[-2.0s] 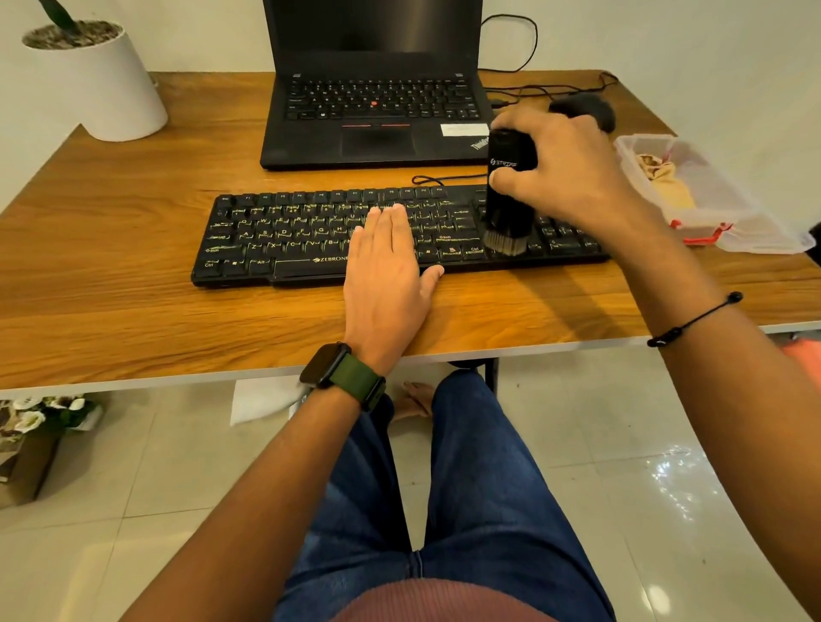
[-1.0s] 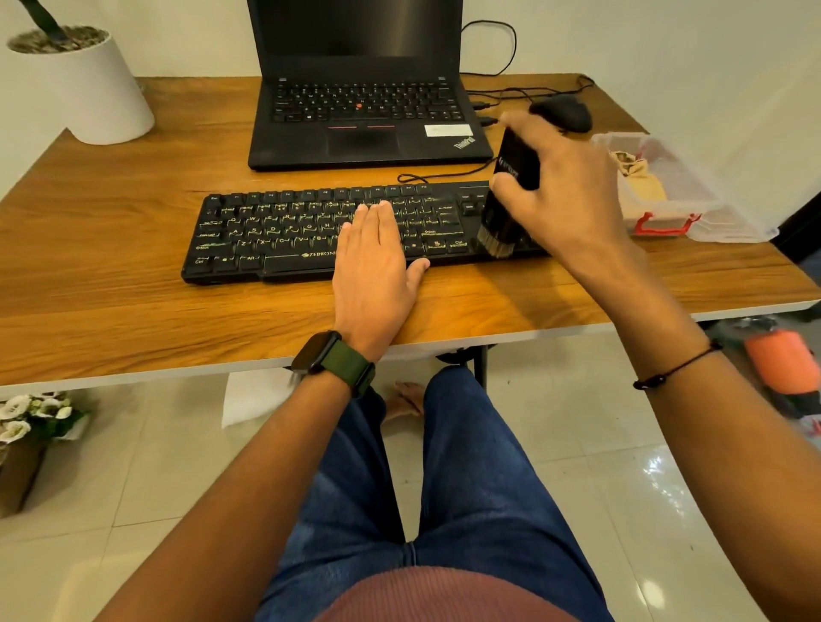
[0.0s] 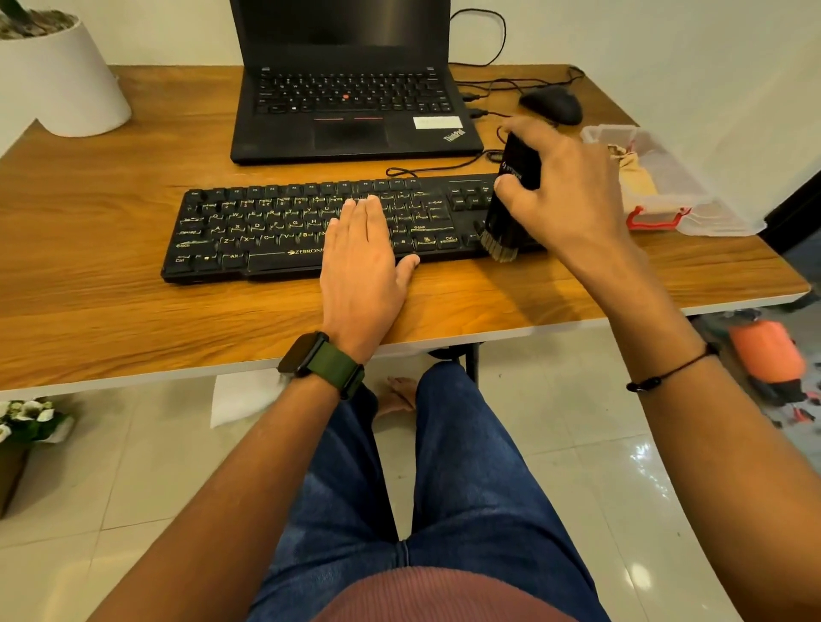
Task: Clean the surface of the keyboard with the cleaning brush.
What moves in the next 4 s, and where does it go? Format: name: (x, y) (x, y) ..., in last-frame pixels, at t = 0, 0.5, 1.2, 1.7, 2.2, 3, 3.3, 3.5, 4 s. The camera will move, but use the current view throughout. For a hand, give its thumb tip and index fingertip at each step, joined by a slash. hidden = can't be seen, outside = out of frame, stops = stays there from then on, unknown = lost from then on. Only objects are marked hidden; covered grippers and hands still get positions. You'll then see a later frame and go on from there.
black cleaning brush: (512, 196) (521, 201) (543, 170) (530, 172) (474, 186) (439, 180) (389, 190) (440, 189) (394, 173)
left hand: (414, 250)/(371, 188) (414, 250)/(370, 187) (413, 251)/(370, 189) (414, 251)/(369, 190) (413, 253)/(368, 192) (398, 248)/(338, 195) stops
right hand: (500, 167)/(505, 108) (516, 176)/(518, 117) (534, 151)/(555, 85) (520, 152)/(540, 88) (471, 191)/(462, 126) (432, 178)/(411, 119) (385, 186)/(364, 132) (435, 185)/(416, 129) (391, 171)/(374, 116)

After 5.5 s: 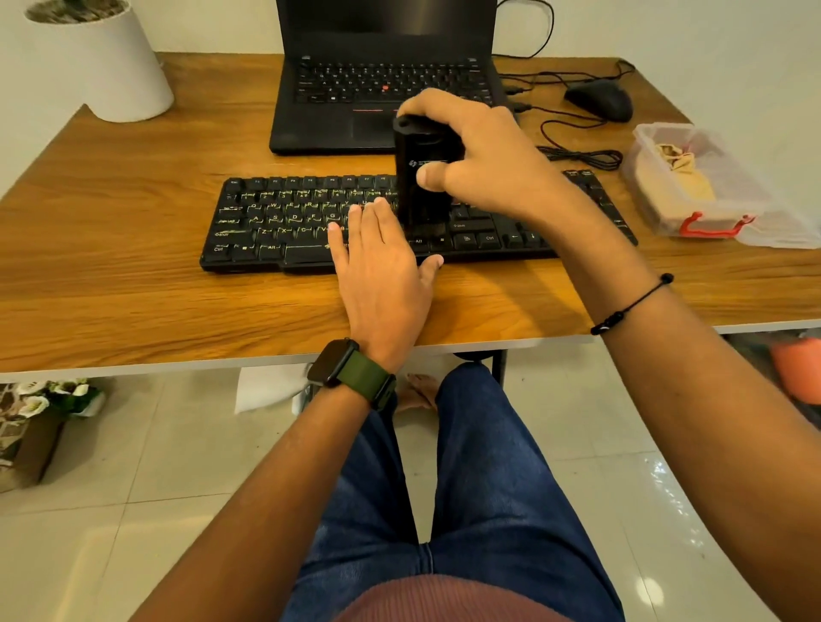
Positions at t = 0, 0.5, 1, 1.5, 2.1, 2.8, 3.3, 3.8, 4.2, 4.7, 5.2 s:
black cleaning brush: (423, 174) (435, 165) (429, 153) (502, 157) (405, 156) (474, 154) (393, 144) (506, 136) (427, 152) (406, 137) (475, 134)
right hand: (418, 169)/(393, 113) (430, 156)/(402, 96) (421, 142)/(392, 83) (498, 152)/(474, 93) (401, 151)/(377, 92) (471, 148)/(446, 94) (388, 137)/(366, 79) (506, 134)/(489, 77) (424, 144)/(404, 88) (406, 132)/(385, 77) (478, 127)/(456, 71)

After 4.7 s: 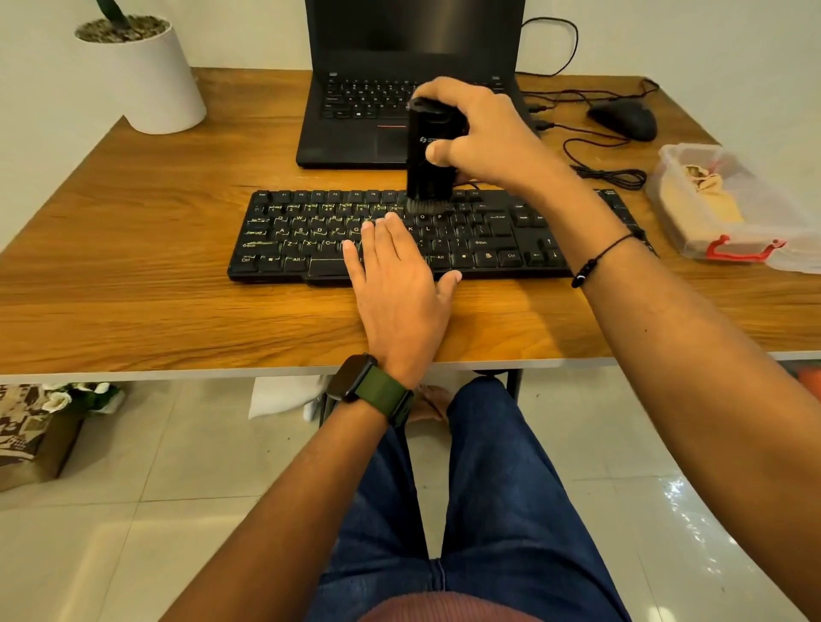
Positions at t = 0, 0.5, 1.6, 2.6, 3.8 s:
black cleaning brush: (432, 155) (500, 153) (498, 147) (349, 156) (328, 154)
left hand: (454, 263)/(385, 203) (454, 264)/(387, 202) (454, 263)/(386, 201) (323, 272)/(234, 201) (319, 271)/(224, 202)
right hand: (432, 150)/(414, 97) (503, 147)/(483, 92) (499, 145)/(483, 87) (345, 151)/(317, 97) (326, 153)/(301, 100)

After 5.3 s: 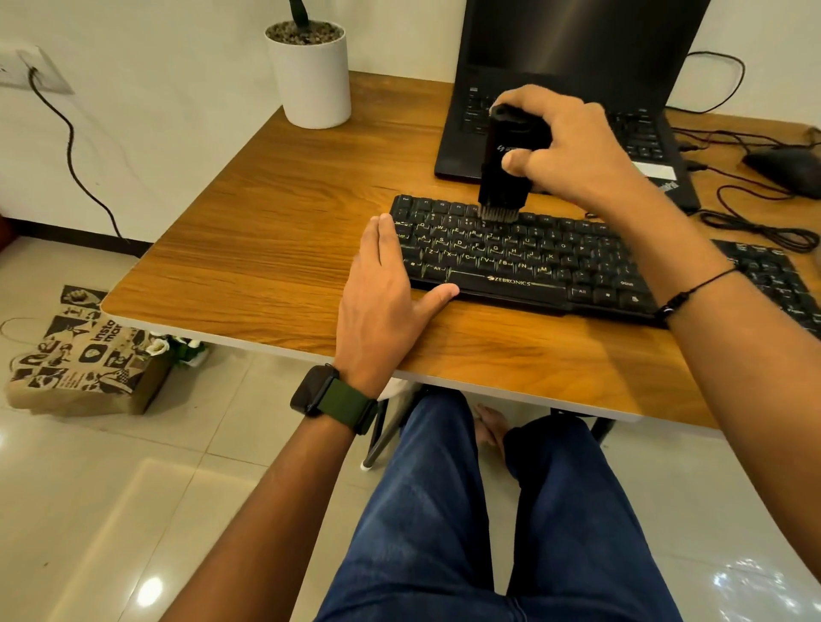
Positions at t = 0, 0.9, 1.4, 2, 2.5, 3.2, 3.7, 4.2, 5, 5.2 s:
black cleaning brush: (509, 164) (450, 168) (517, 178) (412, 165) (517, 167) (396, 174) (484, 168) (409, 165) (531, 182) (485, 188)
right hand: (505, 161)/(491, 104) (448, 166)/(435, 111) (514, 175)/(501, 123) (406, 157)/(395, 104) (513, 162)/(503, 105) (392, 169)/(378, 111) (481, 161)/(466, 106) (405, 158)/(397, 100) (528, 173)/(515, 120) (482, 174)/(468, 121)

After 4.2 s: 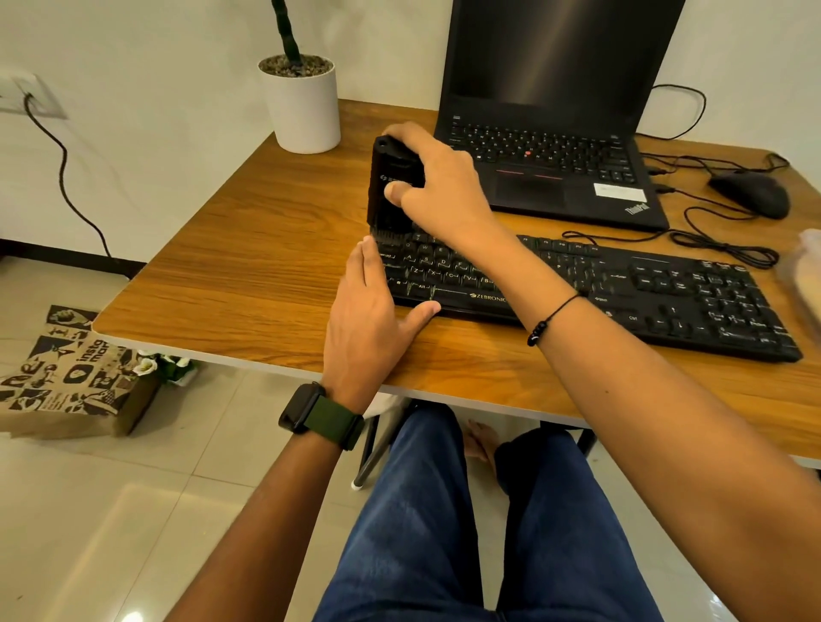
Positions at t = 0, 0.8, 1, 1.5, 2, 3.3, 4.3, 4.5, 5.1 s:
black cleaning brush: (394, 190) (508, 206) (466, 211) (466, 210) (583, 211) (592, 226) (447, 215) (494, 225) (396, 214)
right hand: (389, 184)/(381, 131) (505, 197)/(492, 149) (462, 199)/(448, 150) (464, 207)/(448, 152) (580, 208)/(571, 153) (593, 222)/(583, 167) (442, 209)/(429, 158) (490, 215)/(477, 165) (392, 203)/(375, 155)

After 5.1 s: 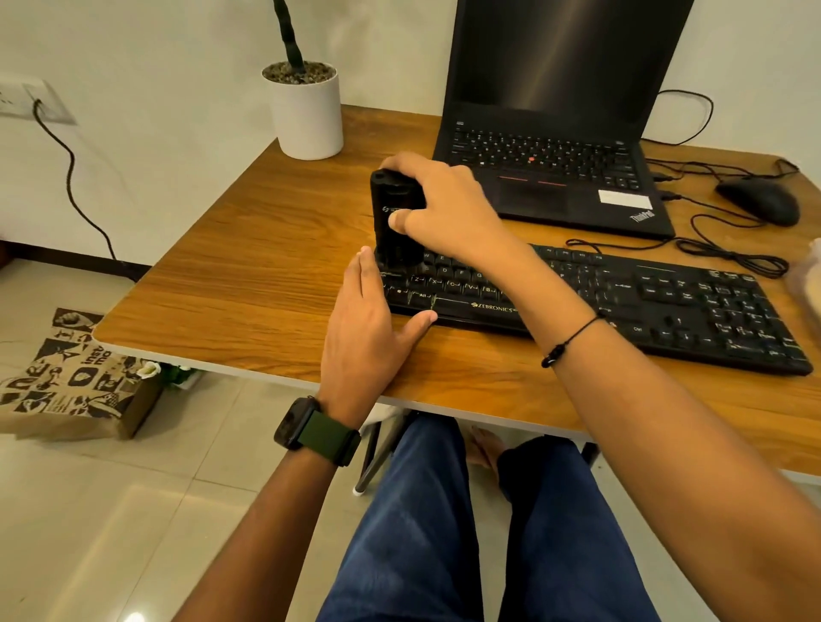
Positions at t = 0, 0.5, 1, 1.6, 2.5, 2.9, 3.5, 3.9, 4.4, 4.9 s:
black cleaning brush: (398, 222) (413, 220) (482, 230) (381, 214) (440, 236) (418, 231) (552, 239) (456, 237) (590, 252) (539, 258)
left hand: (432, 310)/(363, 239) (425, 300)/(354, 232) (415, 297)/(353, 232) (416, 299)/(334, 227) stops
right hand: (393, 211)/(376, 163) (409, 209)/(391, 158) (474, 221)/(457, 169) (372, 204)/(366, 149) (431, 224)/(412, 173) (408, 220)/(395, 167) (545, 230)/(527, 176) (452, 226)/(436, 174) (584, 241)/(572, 185) (533, 245)/(504, 200)

